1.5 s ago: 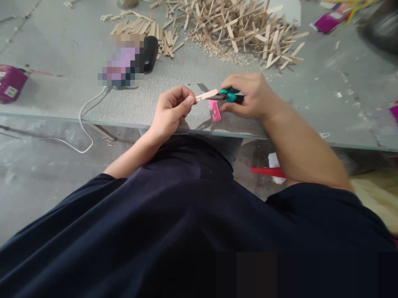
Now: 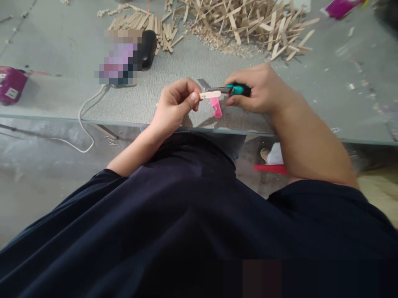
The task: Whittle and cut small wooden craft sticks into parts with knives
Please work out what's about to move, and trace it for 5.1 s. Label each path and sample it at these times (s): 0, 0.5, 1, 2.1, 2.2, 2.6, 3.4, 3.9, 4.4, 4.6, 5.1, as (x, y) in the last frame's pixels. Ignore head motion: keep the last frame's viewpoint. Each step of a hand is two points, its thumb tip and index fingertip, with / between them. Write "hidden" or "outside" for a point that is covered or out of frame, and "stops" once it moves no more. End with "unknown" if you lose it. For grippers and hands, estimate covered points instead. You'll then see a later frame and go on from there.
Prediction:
teal-handled needle-nose pliers: (235, 89) (237, 88) (234, 85) (232, 81) (232, 82) (246, 72) (249, 67) (256, 72) stops
slotted wooden craft stick: (206, 95) (210, 88) (203, 79) (196, 77) (196, 78) (195, 77) (170, 64) (152, 64) (161, 66) (164, 66) (158, 68)
notched wooden craft stick: hidden hidden hidden (195, 104) (195, 104) (195, 104) (195, 104) (195, 104) (181, 102) (182, 98) (183, 81)
left hand: (201, 91)/(197, 102) (201, 87)/(197, 99) (198, 81)/(193, 91) (192, 83)/(189, 89) (192, 83)/(189, 89) (187, 79)/(184, 85) (165, 60)/(168, 81) (143, 62)/(160, 81) (152, 68)/(166, 86) (155, 66)/(167, 86) (158, 73)/(162, 90)
right hand: (222, 107)/(226, 97) (222, 108)/(225, 95) (217, 103)/(223, 89) (211, 91)/(225, 82) (212, 91)/(224, 83) (221, 82)/(232, 73) (231, 75)/(240, 68) (204, 85)/(204, 84) (188, 102)/(188, 104) (190, 102)/(188, 102) (195, 86)/(195, 87)

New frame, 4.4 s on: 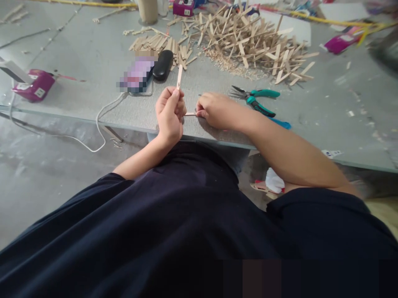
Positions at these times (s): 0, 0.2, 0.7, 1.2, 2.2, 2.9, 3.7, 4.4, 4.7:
slotted wooden craft stick: (179, 81) (182, 81) (176, 83) (180, 82) (187, 86) (196, 89) (198, 90) (197, 89) (178, 93)
notched wooden craft stick: (192, 113) (194, 109) (197, 95) (198, 89) (202, 92) (194, 92) (191, 93) (193, 92) (174, 91)
left hand: (171, 82)/(181, 98) (174, 81)/(182, 98) (176, 86)/(178, 101) (177, 88)/(181, 101) (187, 91)/(183, 106) (194, 93)/(188, 107) (190, 92)/(190, 102) (193, 93)/(189, 103) (171, 102)/(178, 99)
right hand: (198, 114)/(198, 115) (200, 114)/(198, 114) (206, 100)/(206, 101) (202, 95)/(204, 93) (209, 92)/(209, 93) (199, 97)/(199, 98) (198, 98)/(203, 101) (207, 90)/(212, 96) (229, 161)/(232, 162)

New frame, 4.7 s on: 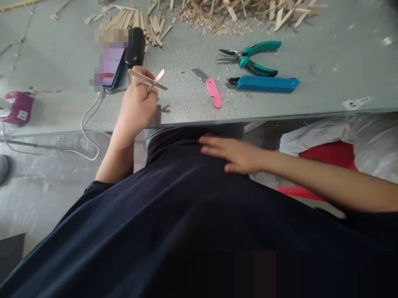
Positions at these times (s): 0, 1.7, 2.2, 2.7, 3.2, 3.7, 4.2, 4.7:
notched wooden craft stick: (148, 79) (148, 89) stops
plain wooden craft stick: hidden hidden hidden hidden (190, 95) (202, 113) (205, 103) (216, 73)
pink folding knife: (211, 88) (211, 88) (211, 88) (211, 88) (211, 88) (211, 88) (204, 87) (265, 35)
blue utility knife: (264, 84) (264, 84) (264, 84) (264, 84) (251, 88) (219, 83) (222, 85) (292, 31)
left hand: (151, 92)/(156, 87) (157, 72)/(160, 88) (162, 45)/(153, 54) (148, 19)/(142, 31) (176, 84)/(168, 97) (188, 111)/(187, 113) (190, 100)/(186, 105) (200, 68)/(194, 79)

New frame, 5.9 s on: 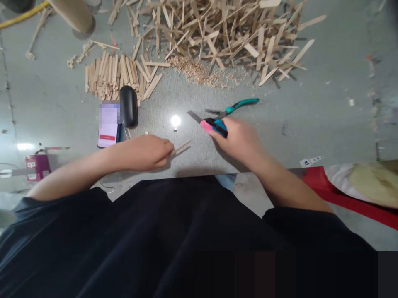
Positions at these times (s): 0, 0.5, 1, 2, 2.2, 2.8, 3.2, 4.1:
pink folding knife: (206, 126) (193, 111) (203, 117) stops
blue utility knife: (221, 127) (211, 118) (210, 124) (208, 136) (224, 135) (219, 143) (218, 141) (215, 142)
left hand: (166, 154)/(161, 154) (181, 172)/(176, 164) (179, 178)/(178, 149) (179, 181)/(181, 154) (178, 182)/(181, 155) (175, 177)/(181, 153) stops
right hand: (207, 129)/(218, 133) (202, 130)/(206, 128) unknown

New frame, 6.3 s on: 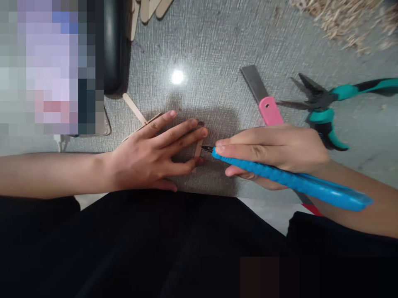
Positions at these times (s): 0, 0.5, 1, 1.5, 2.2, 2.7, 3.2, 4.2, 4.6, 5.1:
plain wooden craft stick: (199, 147) (198, 147) (196, 143) (199, 138) stops
blue utility knife: (275, 185) (270, 192) (266, 198) (263, 194) (267, 191) (259, 190) (245, 194) (255, 192) (258, 193) (260, 192)
left hand: (173, 185)/(201, 157) (173, 187)/(211, 160) (174, 185)/(207, 159) (177, 185)/(201, 152) (178, 187)/(203, 153) (179, 189)/(202, 152) (181, 188)/(198, 153) (178, 186)/(200, 152) (180, 177)/(191, 159) (182, 180)/(184, 160)

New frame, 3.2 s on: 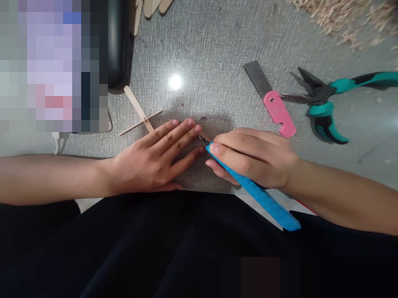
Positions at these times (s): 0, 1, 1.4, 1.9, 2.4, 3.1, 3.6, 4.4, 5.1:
plain wooden craft stick: (202, 135) (201, 136) (202, 136) (200, 137) (200, 137) (200, 135) (198, 142) (199, 152) (199, 160)
blue utility knife: (252, 188) (263, 185) (266, 185) (268, 185) (270, 187) (271, 189) (261, 199) (271, 198) (271, 202)
left hand: (183, 187)/(201, 149) (180, 185)/(202, 149) (182, 176)/(193, 155) (184, 179)/(186, 157) (182, 182)/(186, 157) (176, 186)/(207, 156) (172, 187)/(209, 158) (172, 185)/(200, 166) (172, 191)/(202, 172)
right hand: (207, 161)/(210, 158) (214, 157)/(215, 156) (215, 158)/(216, 156) (216, 159)/(217, 155) (218, 161)/(220, 157) (216, 161)/(221, 155) (211, 173)/(214, 163) (218, 175)/(210, 172) (217, 178)/(215, 174)

